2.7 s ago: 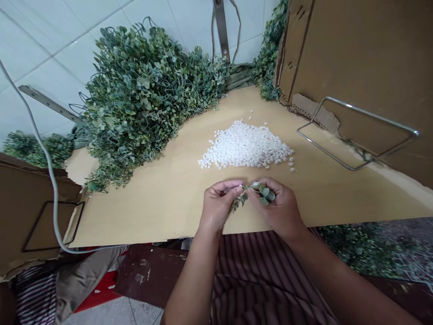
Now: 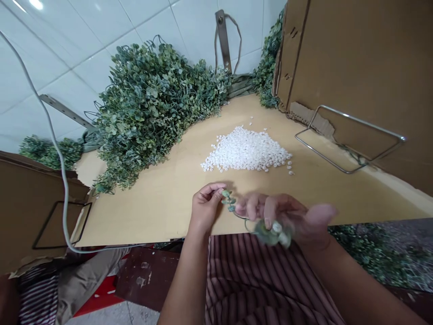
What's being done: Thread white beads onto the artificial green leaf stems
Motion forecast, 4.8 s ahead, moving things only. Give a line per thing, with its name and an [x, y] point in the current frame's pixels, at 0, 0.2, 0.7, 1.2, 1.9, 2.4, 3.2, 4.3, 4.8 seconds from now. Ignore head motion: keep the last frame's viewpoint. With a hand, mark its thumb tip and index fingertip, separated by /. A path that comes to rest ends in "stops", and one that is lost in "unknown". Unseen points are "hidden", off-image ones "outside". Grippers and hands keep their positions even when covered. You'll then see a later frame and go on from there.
artificial green leaf sprig: [256, 222] [232, 224] [244, 208] [254, 220] [252, 211] [255, 212] [250, 208] [255, 209] [256, 210]
small white bead: hidden hidden hidden hidden [223, 170] [238, 182] [241, 185] stops
left hand: [228, 189]/[226, 187] [231, 194]/[230, 193] [235, 179]/[235, 176] [218, 169]/[223, 168] [221, 170]/[225, 171] [244, 183]/[240, 179] [247, 185]/[243, 181] [245, 186]/[244, 182] [247, 187]/[246, 182]
right hand: [326, 210]/[272, 232] [281, 195]/[250, 207] [244, 195]/[241, 191] [247, 184]/[249, 197] [239, 187]/[243, 192] [240, 186]/[246, 197] [248, 183]/[248, 190] [248, 188]/[249, 193] [249, 189]/[250, 194]

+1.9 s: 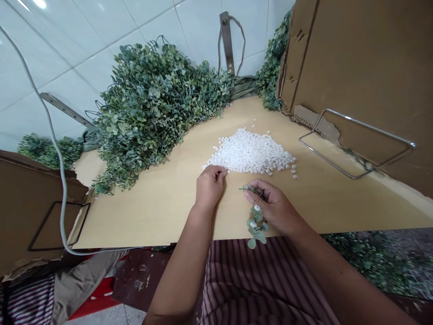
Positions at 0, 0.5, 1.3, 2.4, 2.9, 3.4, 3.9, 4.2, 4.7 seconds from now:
small white bead: [225, 172] [242, 186] [245, 189] [246, 189] [246, 189] [246, 189] [247, 191] [246, 193] [247, 194]
left hand: [223, 173]/[227, 174] [248, 187]/[243, 183] [251, 190]/[246, 185] [248, 190]/[248, 185] [250, 191]/[250, 186] [248, 191]/[249, 186] [250, 191]/[250, 187] [251, 191]/[250, 190] [252, 192]/[252, 191]
right hand: [243, 191]/[246, 196] [244, 190]/[249, 201] [252, 188]/[252, 194] [252, 192]/[253, 197] [253, 193]/[253, 198] [253, 193]/[255, 199] stops

